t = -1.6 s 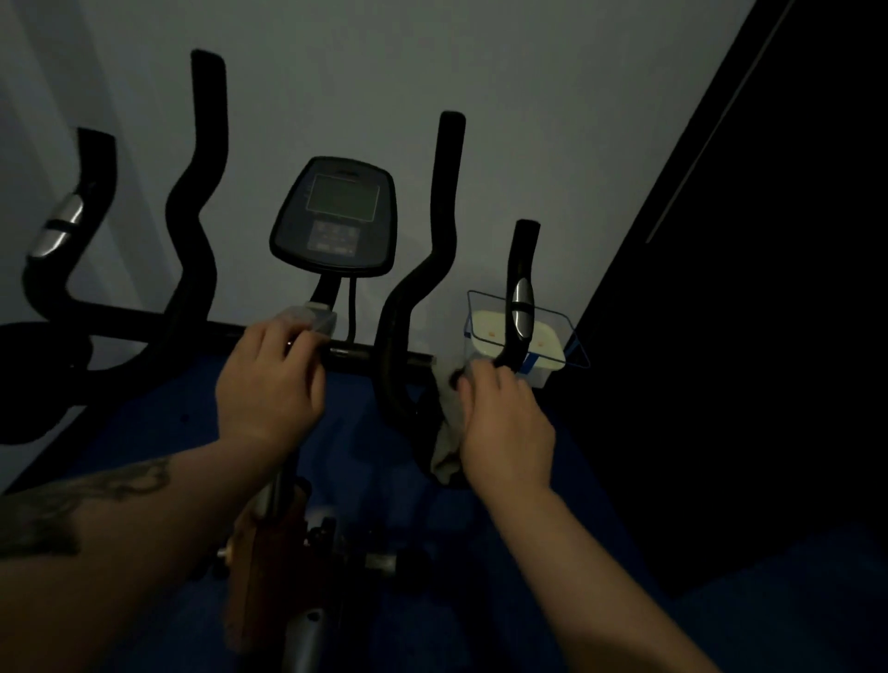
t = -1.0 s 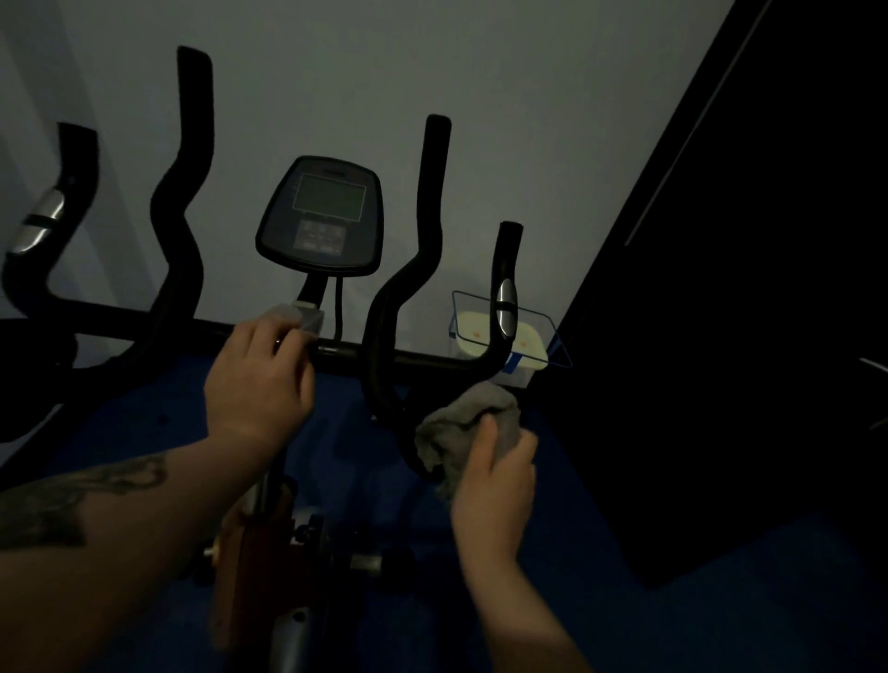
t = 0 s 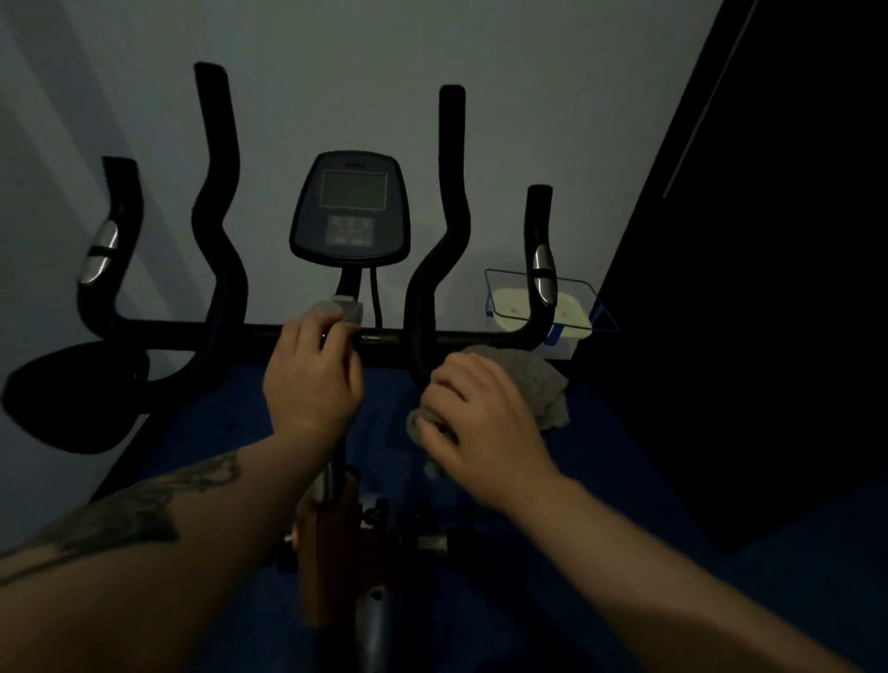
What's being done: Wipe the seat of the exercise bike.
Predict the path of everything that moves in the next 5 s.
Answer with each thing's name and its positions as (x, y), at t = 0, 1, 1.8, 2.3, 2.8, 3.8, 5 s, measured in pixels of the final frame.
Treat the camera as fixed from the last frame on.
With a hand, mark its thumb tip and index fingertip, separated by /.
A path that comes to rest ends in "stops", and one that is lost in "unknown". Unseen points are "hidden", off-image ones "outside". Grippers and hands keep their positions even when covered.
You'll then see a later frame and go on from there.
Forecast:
grey cleaning cloth: (513, 389) (503, 411) (517, 379) (500, 380) (464, 363) (519, 353) (475, 393)
right hand: (423, 414)/(434, 418) (544, 372)/(534, 395) (552, 337)/(544, 342) (527, 361)/(532, 368) (483, 357)/(485, 355) (532, 352)/(533, 346) (467, 417)/(470, 399)

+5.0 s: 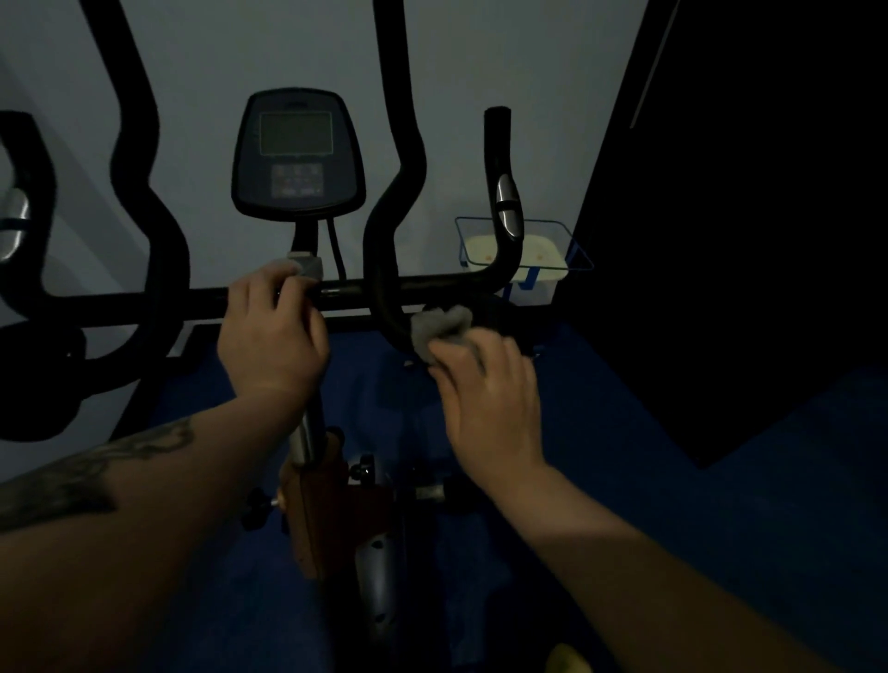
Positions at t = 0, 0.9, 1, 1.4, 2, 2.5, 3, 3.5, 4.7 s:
grey cleaning cloth: (444, 334) (470, 304) (471, 309) (482, 307) (478, 311) (489, 318) (478, 317) (483, 313) (488, 327)
right hand: (438, 361)/(439, 341) (495, 263)/(491, 294) (496, 273)/(495, 303) (499, 294)/(507, 311) (493, 257)/(493, 290) (510, 295)/(511, 313) (497, 266)/(497, 301) (502, 280)/(498, 303) (518, 263)/(508, 311)

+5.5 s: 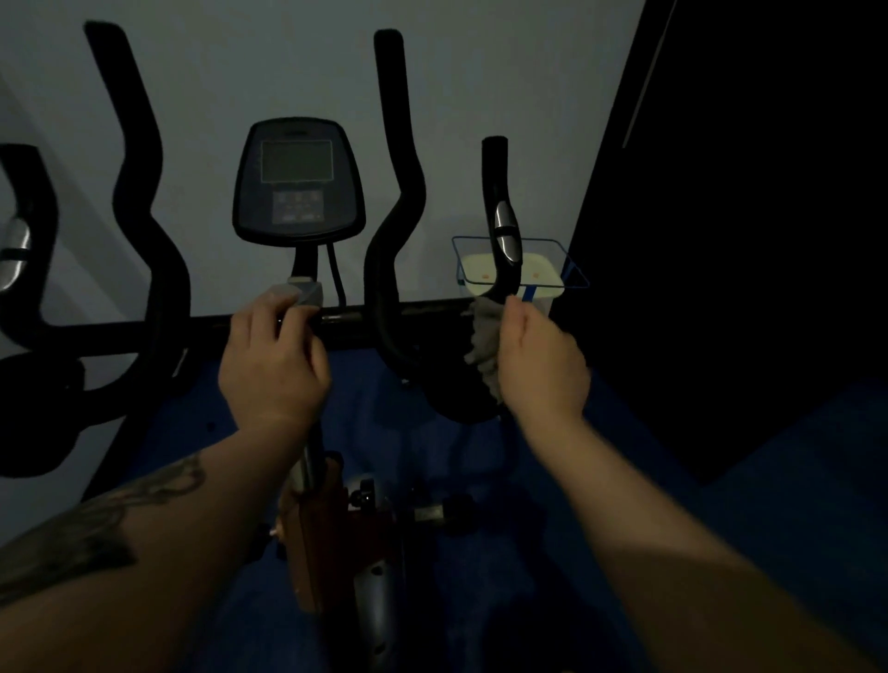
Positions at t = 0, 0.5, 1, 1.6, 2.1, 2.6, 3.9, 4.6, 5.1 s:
grey cleaning cloth: (486, 344) (493, 352) (477, 335) (485, 336) (468, 291) (442, 351) (445, 321) (442, 317) (451, 332)
right hand: (514, 296)/(502, 337) (523, 310)/(507, 345) (503, 279)/(495, 324) (511, 277)/(507, 322) (455, 336)/(464, 324) (421, 362)/(433, 362) (463, 363)/(471, 332) (470, 352)/(467, 320) (442, 347)/(439, 330)

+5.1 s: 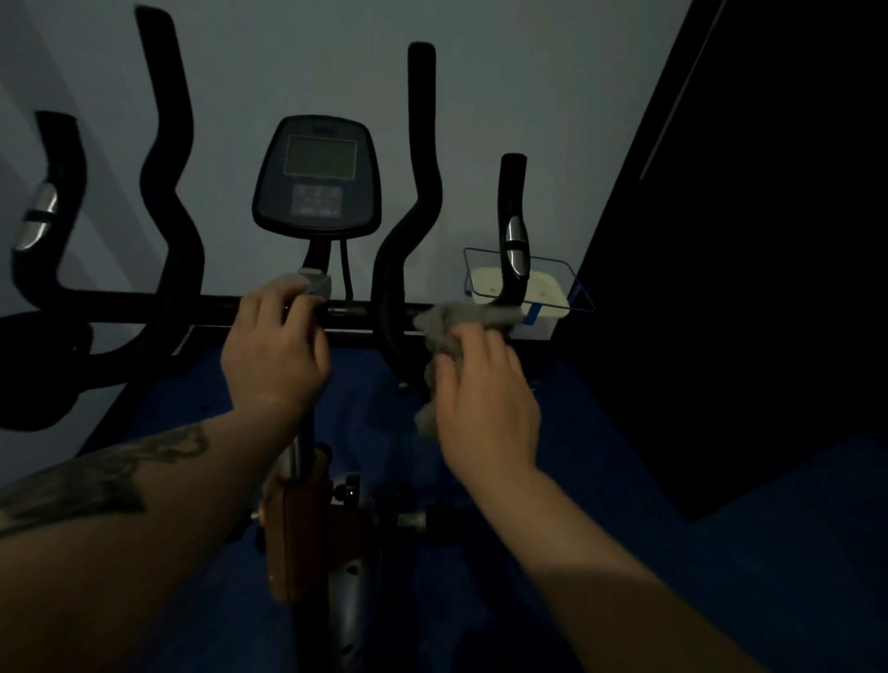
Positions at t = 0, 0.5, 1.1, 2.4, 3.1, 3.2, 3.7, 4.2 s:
grey cleaning cloth: (451, 336) (436, 336) (485, 301) (500, 348) (499, 366) (497, 359) (491, 357) (488, 358)
right hand: (441, 350)/(440, 333) (435, 346)/(428, 333) (496, 337)/(499, 320) (489, 289)/(502, 316) (497, 308)/(509, 349) (500, 320)/(509, 344) (489, 316)/(500, 332) (495, 297)/(496, 344)

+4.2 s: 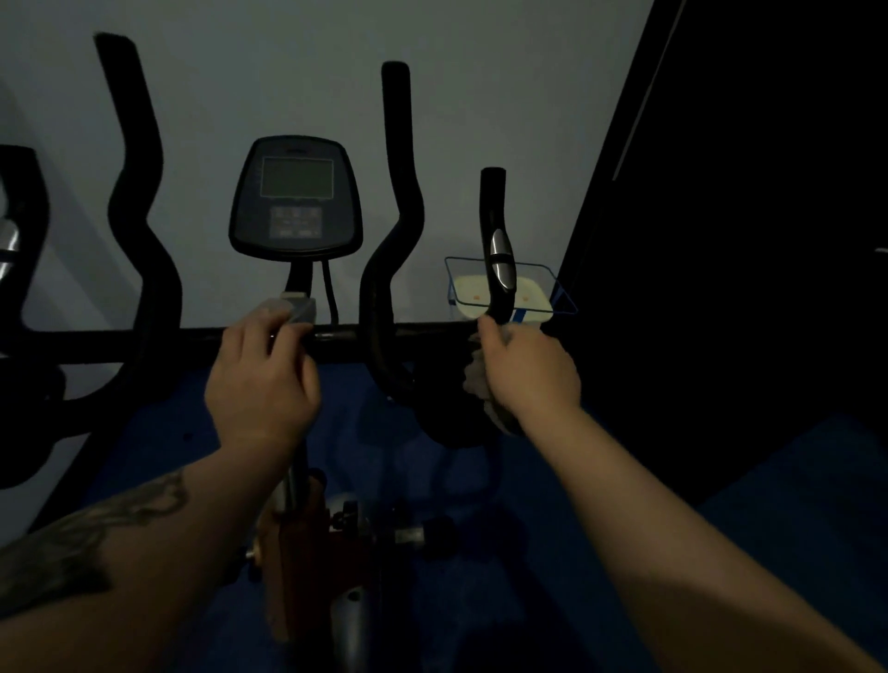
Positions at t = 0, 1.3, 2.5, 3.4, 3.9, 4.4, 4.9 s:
grey cleaning cloth: (481, 375) (461, 350) (484, 323) (491, 297) (494, 244) (566, 194) (587, 246)
left hand: (295, 357)/(294, 332) (295, 353)/(293, 329) (447, 328)/(447, 329) (475, 282)/(439, 293) (424, 223)/(445, 212) (535, 225)/(486, 165) (538, 226)/(553, 212)
right hand: (485, 312)/(489, 360) (449, 388)/(445, 376) (487, 326)/(458, 303) (465, 291)/(468, 277) (500, 232)/(502, 218) (544, 167)/(552, 145) (577, 234)/(581, 211)

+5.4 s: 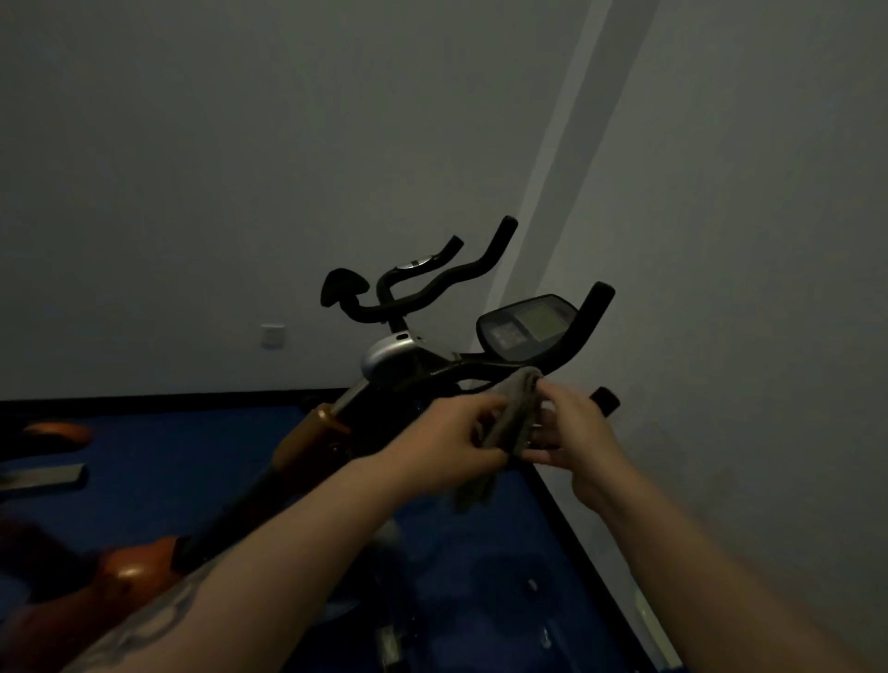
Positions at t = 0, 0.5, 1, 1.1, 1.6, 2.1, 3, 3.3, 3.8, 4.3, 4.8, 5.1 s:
grey cleaning cloth: (505, 427) (511, 359) (443, 428) (431, 412) (436, 413) (509, 440) (500, 439) (539, 431) (572, 395) (582, 394) (582, 405) (546, 430)
left hand: (508, 453)/(523, 408) (411, 379)/(423, 375) (406, 385)/(401, 404) (405, 387)/(401, 403) (406, 388)/(406, 404) (479, 408)/(472, 420) (463, 406)/(449, 421) (489, 403)/(481, 418) (507, 414)/(504, 445) (510, 419)/(506, 448) (504, 419)/(504, 447) (505, 415)/(503, 438)
right hand: (532, 380)/(519, 392) (508, 391)/(506, 371) (443, 439)/(438, 411) (439, 417)/(439, 394) (429, 427)/(445, 395) (506, 443)/(510, 449) (488, 454)/(498, 441) (543, 416)/(555, 419) (593, 373)/(587, 385) (624, 386)/(601, 376) (572, 406)/(589, 400) (543, 433)/(544, 424)

